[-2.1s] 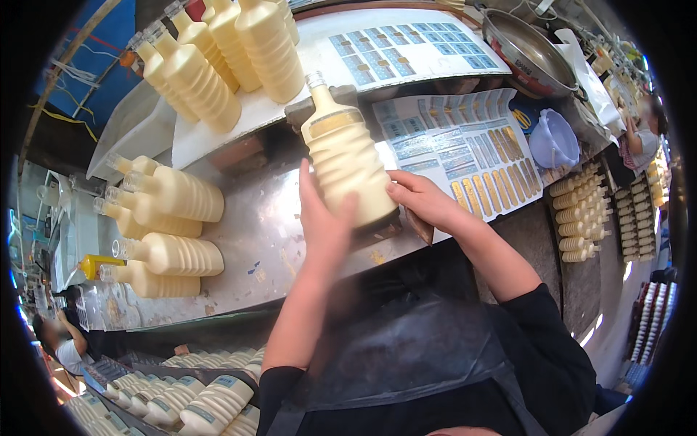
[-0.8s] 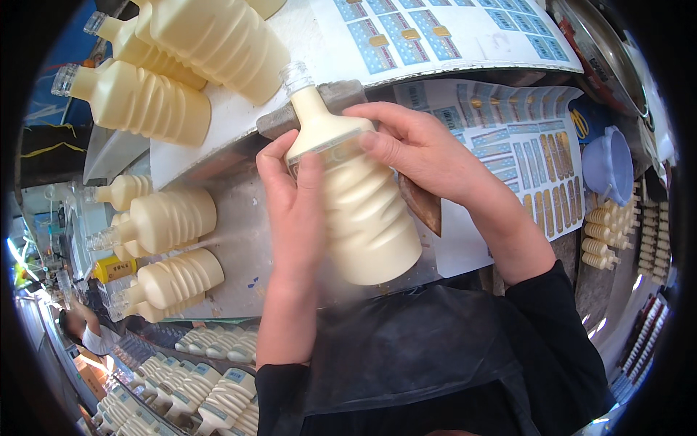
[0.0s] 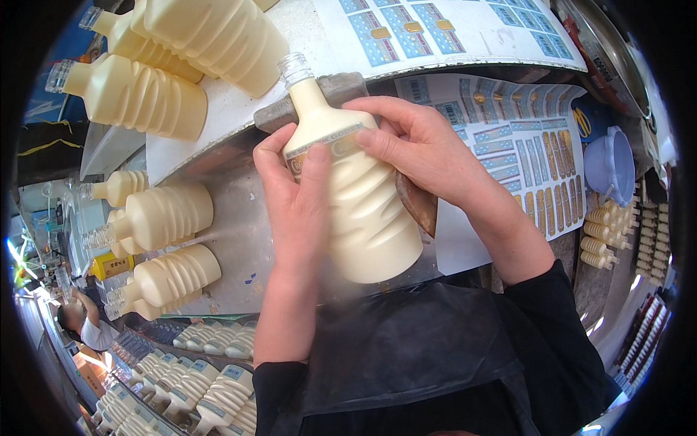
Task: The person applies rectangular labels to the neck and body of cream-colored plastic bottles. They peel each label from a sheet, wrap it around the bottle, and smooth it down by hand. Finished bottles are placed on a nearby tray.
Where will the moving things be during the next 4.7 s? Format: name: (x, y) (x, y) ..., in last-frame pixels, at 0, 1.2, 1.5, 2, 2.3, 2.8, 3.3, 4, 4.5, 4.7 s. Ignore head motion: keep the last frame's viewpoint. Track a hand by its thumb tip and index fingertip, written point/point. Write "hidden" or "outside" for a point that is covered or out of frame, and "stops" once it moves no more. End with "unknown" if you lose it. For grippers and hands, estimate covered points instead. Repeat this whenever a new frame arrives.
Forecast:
brown flat scraper: (418, 204) (418, 198) (419, 197) (412, 199) (419, 200) (417, 200) (418, 198) (411, 194) (412, 194) (416, 189)
right hand: (359, 137)/(348, 113) (362, 123)/(345, 115) (362, 123)/(345, 117) (347, 134)/(355, 118) (352, 139)/(353, 114) (358, 136)/(352, 117) (358, 135)/(351, 115) (350, 128)/(352, 113) (350, 128)/(351, 114) (357, 118)/(350, 113)

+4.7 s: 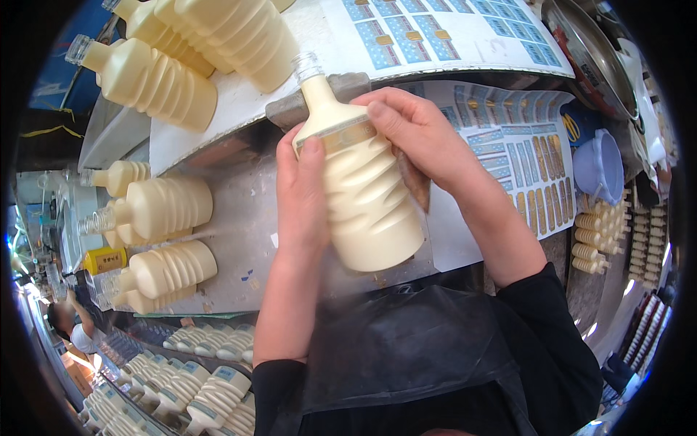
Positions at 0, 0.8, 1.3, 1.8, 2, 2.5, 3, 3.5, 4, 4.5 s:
brown flat scraper: (415, 183) (431, 178) (421, 182) (418, 186) (418, 185) (424, 180) (421, 183) (388, 114) (399, 131) (421, 117)
left hand: (304, 137)/(316, 123) (281, 143)/(316, 123) (270, 148)/(310, 120) (301, 138)/(302, 124) (297, 138)/(302, 124) (294, 143)/(308, 129) (305, 142)/(304, 130) (294, 136)/(307, 125) (302, 133)/(315, 122) (292, 130)/(310, 121)
right hand: (361, 115)/(354, 112) (389, 107)/(362, 104) (378, 117)/(362, 110) (364, 123)/(364, 111) (365, 125)/(365, 110) (373, 121)/(372, 111) (370, 120)/(368, 110) (389, 101)/(386, 82) (401, 122)/(404, 97) (415, 92)/(402, 92)

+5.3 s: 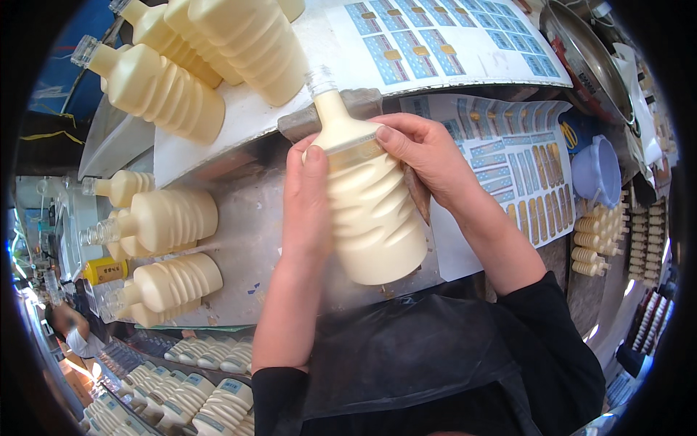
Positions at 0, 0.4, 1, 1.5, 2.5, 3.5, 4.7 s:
cream ribbed bottle: (364, 194) (365, 193) (359, 170) (359, 169) (363, 195) stops
brown flat scraper: (417, 191) (414, 120) hidden hidden (379, 100) (335, 163) (385, 118)
left hand: (305, 145)/(330, 133) (309, 154)/(334, 136) (276, 172)/(321, 137) (265, 186)/(312, 148) (298, 147)/(331, 139) (368, 184)/(342, 150) (379, 214)/(306, 151)
right hand: (376, 130)/(364, 128) (419, 127)/(413, 116) (340, 233)/(316, 217) (325, 225)/(306, 214) (391, 100)/(390, 60) (361, 213)/(338, 193) (401, 116)/(408, 83)

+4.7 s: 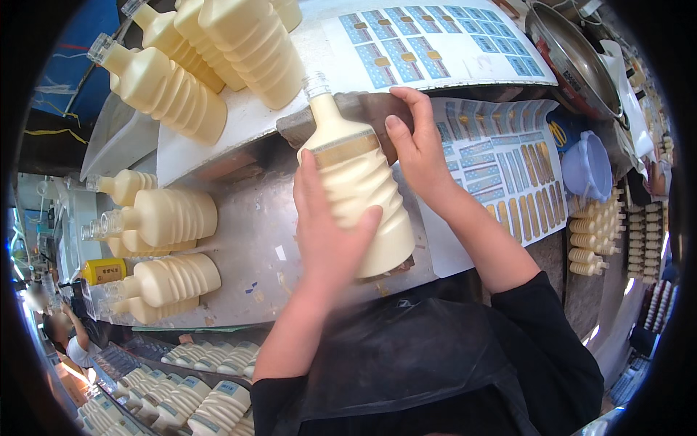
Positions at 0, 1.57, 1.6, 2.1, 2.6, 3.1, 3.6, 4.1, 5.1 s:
brown flat scraper: (376, 120) hidden hidden hidden hidden (435, 259) (426, 268) (424, 268) (430, 264)
wide blue label with gold emblem: (428, 58) (434, 64) (436, 67) (367, 255) (377, 247) (375, 239) stops
left hand: (372, 210)/(302, 150) (354, 234)/(305, 193) (354, 232)/(306, 192) (311, 235)/(311, 204) (351, 242)/(318, 207) (354, 238)/(317, 207) (362, 235)/(318, 204) (351, 237)/(315, 206) (345, 243)/(316, 212)
right hand: (391, 118)/(397, 87) (450, 95)/(439, 82) (450, 96)/(440, 85) (420, 265)/(403, 262) (425, 242)/(410, 241) (403, 215)/(392, 201) (390, 226)/(384, 202) (387, 226)/(384, 200) (397, 220)/(385, 198)

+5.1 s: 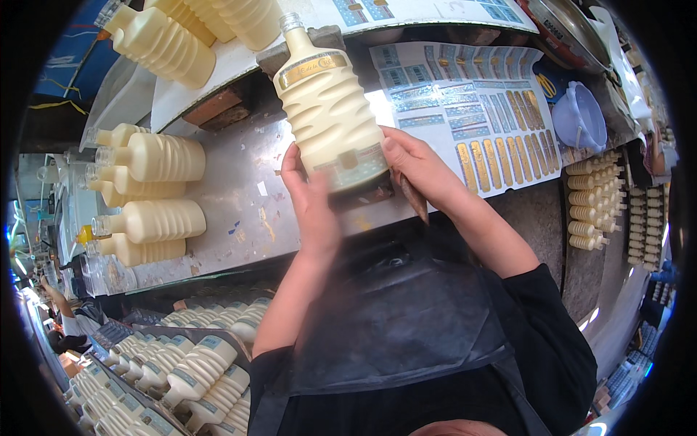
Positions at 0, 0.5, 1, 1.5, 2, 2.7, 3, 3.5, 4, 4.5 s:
brown flat scraper: (414, 197) (410, 201) (373, 146) (368, 163) (396, 151) (386, 165) (381, 171) (374, 181) (402, 153) (402, 139)
left hand: (321, 166)/(296, 144) (323, 162)/(296, 140) (314, 163)/(298, 139) (325, 157)/(296, 137) (332, 176)/(300, 143) (337, 177)/(300, 146) (335, 180)/(298, 148) (336, 157)/(292, 136) (310, 163)/(303, 141) (343, 177)/(306, 142)
right hand: (375, 146)/(366, 132) (374, 147)/(364, 136) (385, 156)/(376, 137) (380, 166)/(381, 133) (402, 148)/(405, 122) (351, 226)/(345, 217) (341, 225)/(326, 216) (380, 167)/(389, 145) (406, 143)/(411, 129) (410, 150)/(408, 133)

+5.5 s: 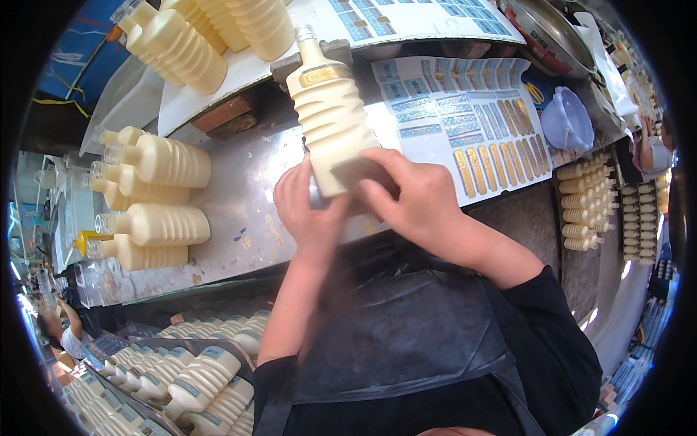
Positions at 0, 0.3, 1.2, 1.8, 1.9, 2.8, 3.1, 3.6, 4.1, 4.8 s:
cream ribbed bottle: (332, 120) (333, 122) (331, 115) (334, 121) (334, 121) (334, 119) (336, 117) (335, 122) (341, 103) (335, 119)
brown flat scraper: (362, 177) (400, 179) (415, 192) (469, 217) (458, 214) hidden hidden hidden (484, 231) (396, 104)
narrow blue label strip: (419, 131) (419, 131) (419, 131) (419, 131) (419, 131) (420, 184) (432, 194) (430, 191) (450, 196) (317, 86)
left hand: (346, 189)/(310, 155) (346, 188)/(306, 155) (347, 180)/(314, 143) (353, 183)/(327, 142) (349, 184)/(325, 144) (352, 183)/(327, 143) (344, 168)/(287, 128) (332, 118)/(291, 105) (375, 164)/(374, 120) (285, 104)/(289, 89)
right hand: (373, 182)/(370, 159) (403, 167)/(402, 156) (393, 136)/(373, 132) (458, 176)/(454, 162) (446, 175)/(442, 153) (439, 225)/(437, 199) (454, 218)/(449, 211) (453, 220)/(440, 201) (453, 202)/(452, 201) (358, 73)/(344, 74)

